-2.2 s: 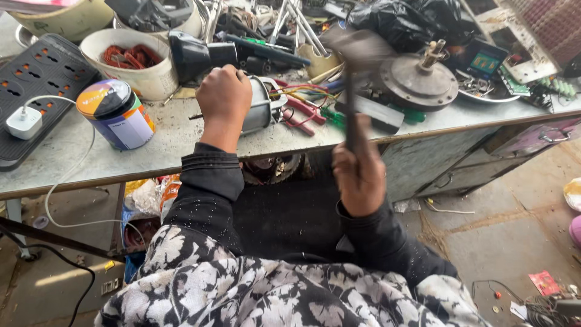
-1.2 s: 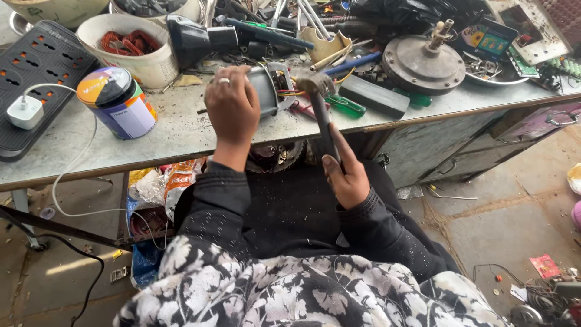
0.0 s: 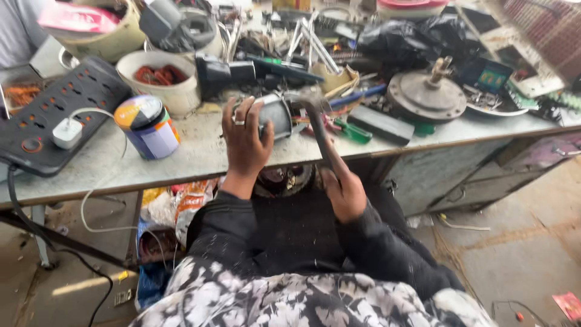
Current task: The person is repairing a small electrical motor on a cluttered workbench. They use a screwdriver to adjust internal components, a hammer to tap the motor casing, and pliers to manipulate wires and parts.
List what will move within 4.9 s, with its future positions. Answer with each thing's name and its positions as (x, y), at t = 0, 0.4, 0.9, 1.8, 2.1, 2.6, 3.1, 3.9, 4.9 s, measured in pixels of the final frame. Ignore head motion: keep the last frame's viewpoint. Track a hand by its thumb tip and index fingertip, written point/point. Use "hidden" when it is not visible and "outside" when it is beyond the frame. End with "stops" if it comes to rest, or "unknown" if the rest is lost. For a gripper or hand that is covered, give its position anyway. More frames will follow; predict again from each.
small grey electric motor with wires: (271, 116) (266, 107) (261, 104) (272, 113) (269, 118) (264, 112) (254, 115) (258, 129) (254, 129)
claw hammer with dark handle: (321, 134) (333, 162) (332, 164) (342, 123) (302, 119) (339, 109) (368, 88) (312, 99) (312, 99)
long screwdriver with green handle and yellow shaft: (334, 122) (334, 122) (334, 122) (334, 122) (334, 122) (334, 122) (334, 122) (337, 103) (333, 70)
left hand: (272, 120)/(259, 97) (275, 123)/(246, 88) (273, 127)/(256, 101) (281, 139)/(256, 102) (281, 137)/(256, 101) (273, 134)/(249, 98) (247, 116)/(240, 95) (265, 101)/(264, 102) (245, 95)/(243, 94)
right hand: (325, 167)/(328, 134) (337, 195)/(344, 166) (338, 199)/(344, 168) (342, 171)/(347, 136) (320, 158)/(315, 122) (344, 146)/(353, 112) (375, 115)/(379, 86) (348, 126)/(346, 115) (364, 69)/(362, 62)

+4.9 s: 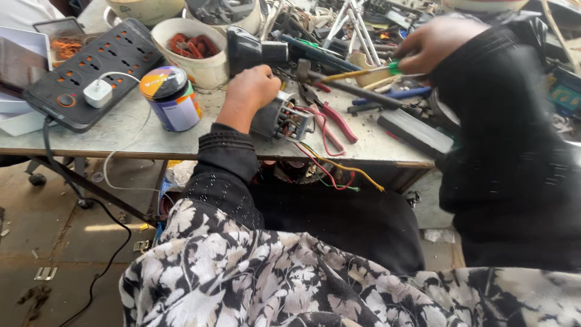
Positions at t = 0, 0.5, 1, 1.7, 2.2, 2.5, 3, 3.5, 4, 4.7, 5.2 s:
long screwdriver with green handle and yellow shaft: (368, 71) (383, 135) (358, 175) (356, 180) (356, 181) (356, 181) (356, 181) (355, 182) (351, 180) (349, 173) (347, 174)
left hand: (273, 80)/(271, 78) (278, 76)/(264, 73) (280, 86)/(278, 81) (281, 88)/(277, 81) (281, 87)/(277, 82) (282, 87)/(277, 81) (280, 87)/(276, 80) (281, 87)/(276, 81) (282, 87)/(277, 82) stops
right hand: (407, 69)/(406, 61) (426, 213)/(422, 180) (406, 225)/(384, 196) (403, 219)/(379, 196) (403, 218)/(379, 197) (403, 219)/(378, 196) (393, 223)/(377, 194) (395, 217)/(374, 196) (394, 220)/(375, 198) (389, 226)/(377, 190) (382, 227)/(380, 192)

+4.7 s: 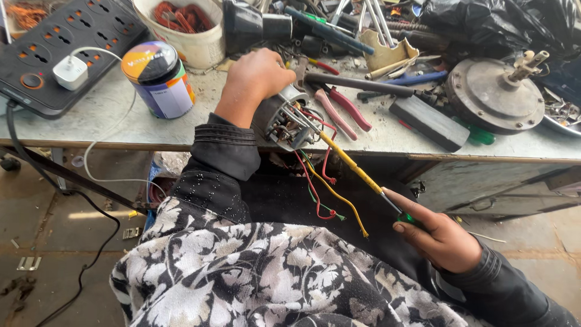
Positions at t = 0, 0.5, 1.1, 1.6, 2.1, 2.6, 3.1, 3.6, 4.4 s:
long screwdriver with green handle and yellow shaft: (365, 177) (365, 180) (371, 221) (373, 220) (373, 218) (373, 216) (376, 209) (378, 214) (378, 214)
right hand: (402, 230)/(388, 190) (396, 233)/(397, 197) (410, 268)/(389, 249) (410, 264)/(388, 245) (409, 263)/(390, 244) (410, 259)/(389, 241) (408, 261)/(393, 232) (414, 258)/(396, 237) (413, 257)/(394, 237)

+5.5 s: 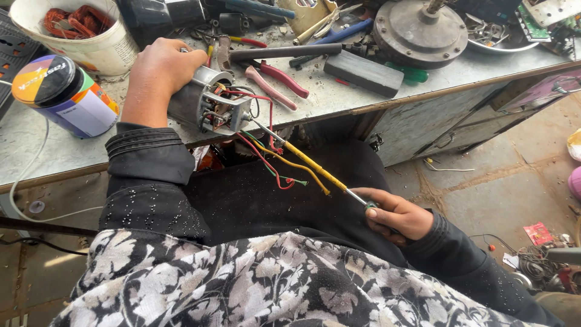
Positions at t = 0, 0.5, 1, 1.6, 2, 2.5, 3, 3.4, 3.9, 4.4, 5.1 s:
long screwdriver with green handle and yellow shaft: (327, 175) (331, 176) (334, 176) (335, 177) (333, 175) (333, 179) (327, 182) (329, 172) (336, 163) (327, 165) (332, 158)
right hand: (371, 211)/(352, 194) (380, 208)/(357, 196) (375, 210)/(357, 195) (377, 206)/(357, 195) (376, 205)/(355, 194) (372, 217)/(357, 196) (355, 222)/(349, 190) (364, 211)/(356, 178) (373, 202)/(360, 179) (366, 203)/(355, 181) (371, 192)/(366, 164)

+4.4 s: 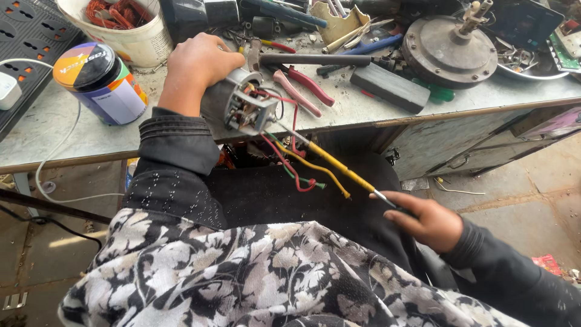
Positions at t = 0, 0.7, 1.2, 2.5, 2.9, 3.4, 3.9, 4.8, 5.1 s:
long screwdriver with green handle and yellow shaft: (350, 174) (353, 167) (353, 172) (358, 189) (353, 189) (351, 190) (355, 190) (347, 187) (343, 186)
right hand: (388, 217)/(378, 193) (391, 205)/(387, 176) (395, 217)/(383, 194) (397, 228)/(376, 212) (389, 226)/(369, 212) (387, 225)/(367, 212) (405, 232)/(376, 205) (384, 236)/(371, 209) (379, 236)/(369, 205)

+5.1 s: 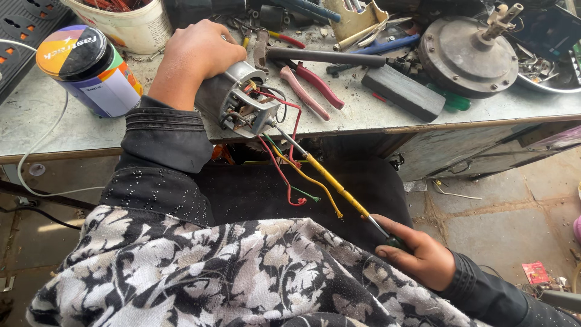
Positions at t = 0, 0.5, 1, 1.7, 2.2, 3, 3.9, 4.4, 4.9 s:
small grey electric motor with wires: (236, 100) (236, 100) (292, 130) (259, 96) (255, 97) (247, 98) (249, 95) (249, 97) (251, 100)
long screwdriver with green handle and yellow shaft: (347, 195) (347, 190) (264, 172) (401, 193) (359, 199) (350, 187) (321, 44) stops
pliers with pink-red handles: (304, 85) (304, 85) (304, 85) (304, 85) (304, 85) (304, 85) (304, 85) (319, 82) (407, 114)
left hand: (242, 57)/(232, 44) (241, 56)/(231, 44) (306, 90)/(287, 74) (259, 52)/(251, 47) (258, 51)/(251, 49) (255, 51)/(243, 49) (253, 42)/(236, 43) (253, 44)/(235, 48) (254, 46)/(230, 48)
right hand: (382, 251)/(372, 217) (383, 243)/(373, 205) (361, 215)/(335, 178) (430, 275)/(419, 242) (395, 266)/(386, 244) (383, 257)/(381, 233) (313, 80)/(315, 72) (324, 82)/(324, 72) (406, 123)/(398, 98)

